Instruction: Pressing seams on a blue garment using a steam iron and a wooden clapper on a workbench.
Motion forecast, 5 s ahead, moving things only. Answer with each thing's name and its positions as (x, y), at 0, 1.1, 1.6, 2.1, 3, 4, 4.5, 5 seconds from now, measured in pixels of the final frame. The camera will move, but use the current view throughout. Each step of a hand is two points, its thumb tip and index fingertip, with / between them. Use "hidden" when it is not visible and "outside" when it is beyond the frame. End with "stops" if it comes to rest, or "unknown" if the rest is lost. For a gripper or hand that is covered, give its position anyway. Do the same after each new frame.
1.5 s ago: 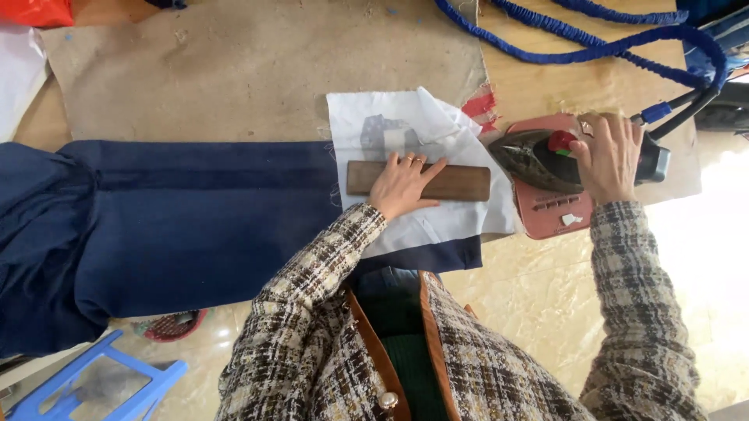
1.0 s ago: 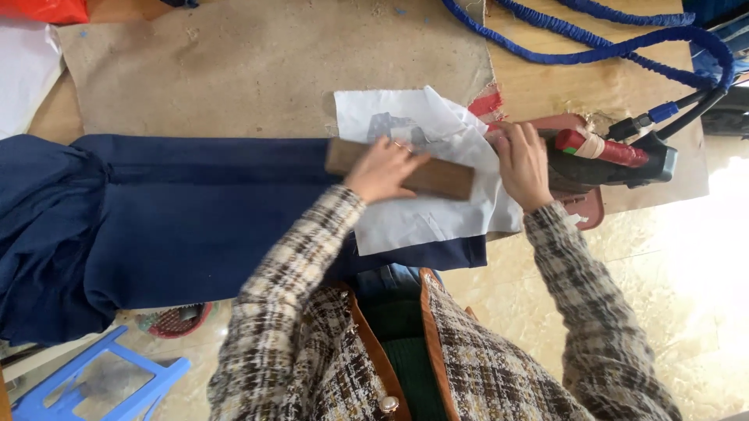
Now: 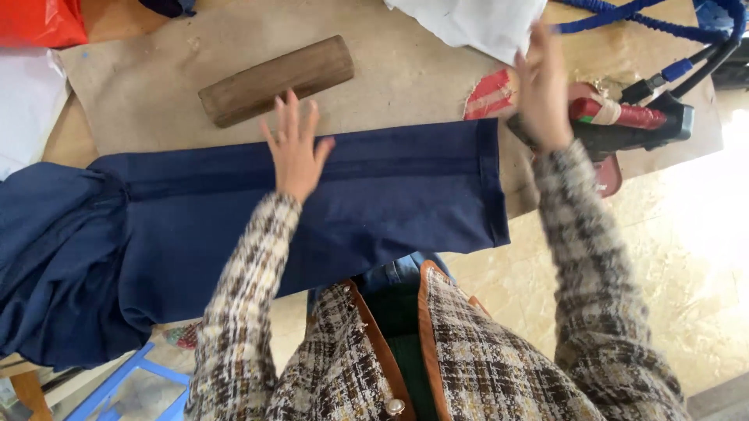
navy blue trousers: (222, 216) (190, 244) (158, 274) (187, 196) (184, 186) (164, 185) (189, 227) (194, 290)
left hand: (332, 137)/(314, 100) (124, 326)/(86, 323) outside unknown
right hand: (520, 54)/(535, 22) (509, 232)/(505, 223) (611, 178)/(603, 171) (527, 106)/(529, 115) (532, 154)/(527, 151) (634, 97)/(637, 85) unknown

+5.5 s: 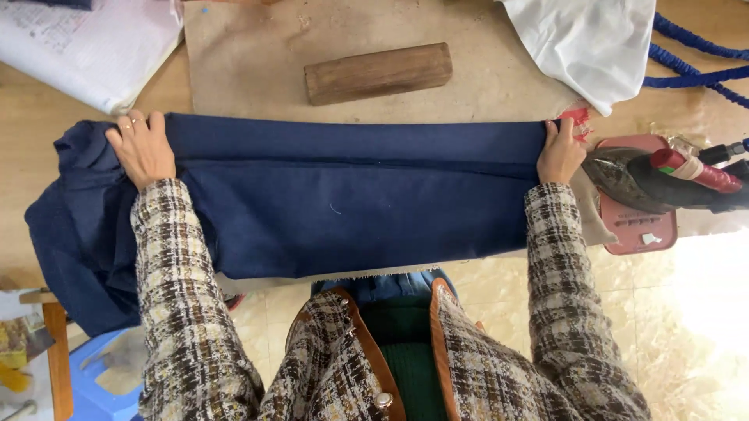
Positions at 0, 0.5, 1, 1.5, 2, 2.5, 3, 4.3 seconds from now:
navy blue trousers: (275, 199) (295, 196) (285, 196) stops
white pressing cloth: (583, 44) (583, 44) (583, 44) (583, 44) (583, 44) (583, 44) (580, 29) (635, 41)
left hand: (149, 126)/(154, 123) (287, 145)/(279, 130) (389, 193)/(382, 166) (390, 198)/(379, 169) (290, 187)/(279, 160) (271, 173)/(240, 153) (474, 202)/(462, 166) unknown
right hand: (550, 117)/(559, 130) (517, 135)/(526, 126) (457, 184)/(461, 163) (418, 135)/(399, 124) (511, 186)/(529, 152) (529, 180)/(535, 148) (574, 82)/(582, 83) outside

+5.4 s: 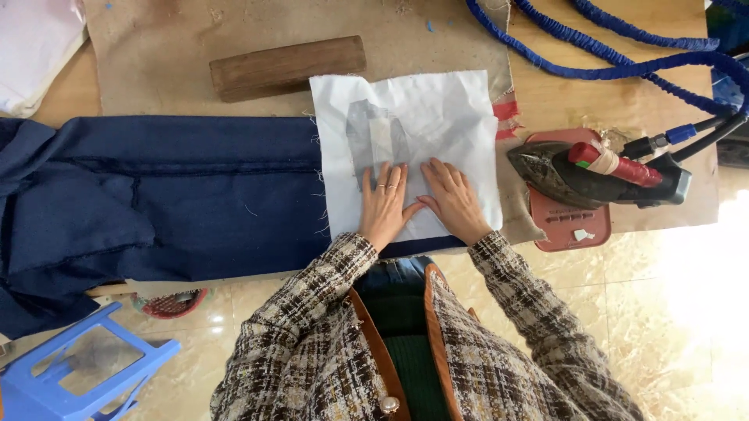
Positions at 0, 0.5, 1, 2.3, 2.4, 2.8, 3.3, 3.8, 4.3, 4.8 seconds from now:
white pressing cloth: (406, 158) (399, 140) stops
steam iron with red handle: (597, 174) (597, 174) (594, 173) (434, 172) (428, 170) (419, 170) (418, 169) (386, 166) stops
left hand: (426, 204)/(405, 165) (419, 205)/(397, 167) (426, 208)/(414, 167) (341, 193)/(314, 163) (315, 189)/(287, 161) (170, 177)/(150, 157) (153, 163)/(113, 152) (140, 162)/(135, 154) (176, 176)/(146, 161) (185, 163)/(128, 162)
right hand: (418, 195)/(422, 164) (427, 199)/(436, 168) (576, 169)/(608, 129) (412, 176)/(441, 157) (406, 177)/(435, 157) (400, 180)/(428, 153) (399, 176)/(429, 154) (364, 176)/(395, 156) (367, 177)/(392, 149) (367, 177)/(388, 147)

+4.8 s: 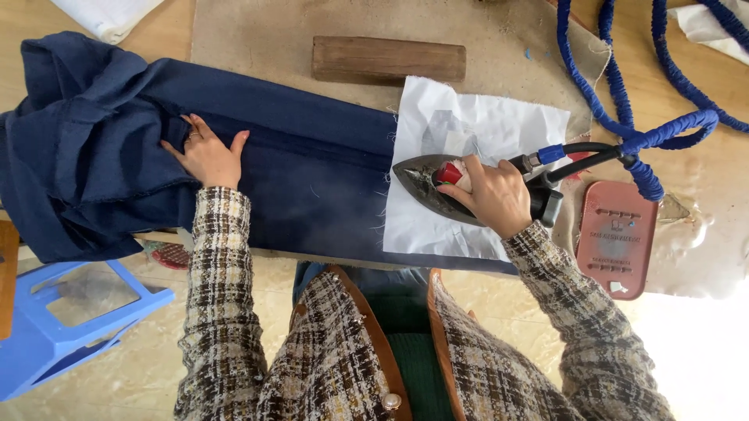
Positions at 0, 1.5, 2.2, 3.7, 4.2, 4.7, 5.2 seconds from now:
steam iron with red handle: (473, 189) (470, 189) (432, 182) (307, 148) (338, 154) (467, 197) (379, 171)
left hand: (248, 129)/(194, 116) (239, 129)/(201, 115) (242, 130)/(202, 114) (226, 134)/(212, 125) (221, 124)/(212, 122) (232, 126)/(207, 120) (210, 139)/(212, 127)
right hand: (439, 191)/(467, 167) (433, 183)/(465, 169) (392, 179)/(423, 165) (253, 143)/(287, 123) (294, 149)/(321, 127) (432, 190)/(464, 172) (339, 169)/(370, 151)

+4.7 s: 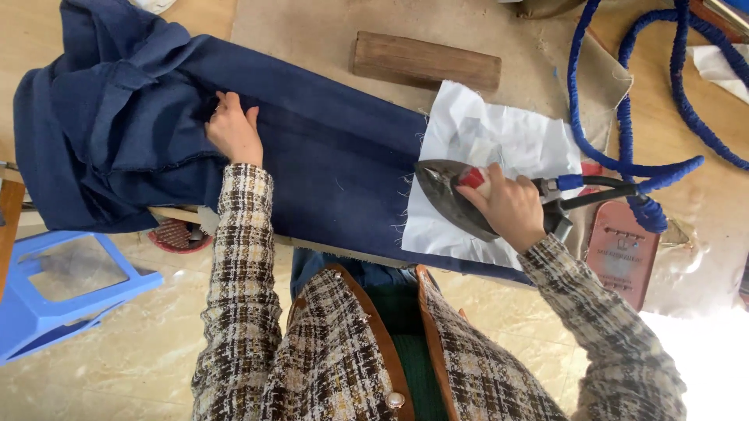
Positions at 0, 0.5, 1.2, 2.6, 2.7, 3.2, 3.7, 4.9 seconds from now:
wooden clapper block: (426, 63) (426, 63) (426, 63) (426, 63) (426, 63) (416, 51) (318, 140) (314, 137)
steam iron with red handle: (491, 201) (411, 167) (289, 117) (480, 199) (488, 200) (489, 194) (492, 192) (555, 213)
left hand: (258, 109)/(234, 101) (237, 120)/(240, 107) (212, 118)/(201, 92) (398, 72)/(395, 37) (429, 81)/(434, 35) (447, 88)/(453, 29) (347, 173)/(368, 134) (351, 172)/(369, 129)
right hand: (458, 191)/(491, 176) (372, 160)/(404, 147) (235, 101)/(268, 72) (454, 196)/(486, 178) (458, 197)/(491, 182) (456, 196)/(491, 180) (465, 189)/(494, 171) (534, 210)/(562, 198)

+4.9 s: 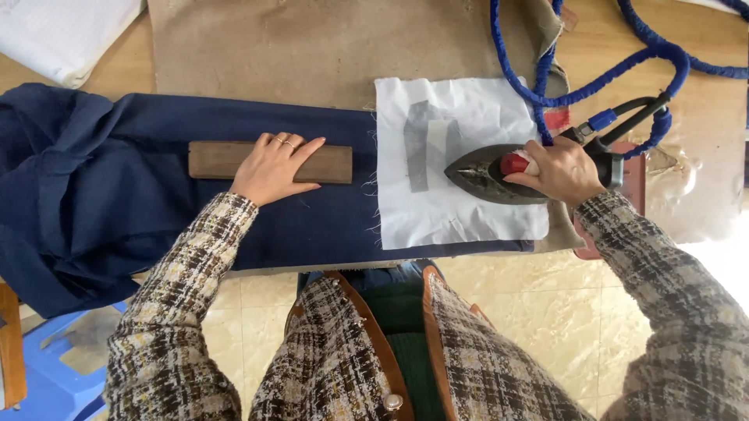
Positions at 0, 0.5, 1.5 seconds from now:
wooden clapper block: (270, 163) (271, 162) (375, 167)
left hand: (317, 187)/(322, 140) (319, 188)/(322, 139) (413, 192)/(428, 150)

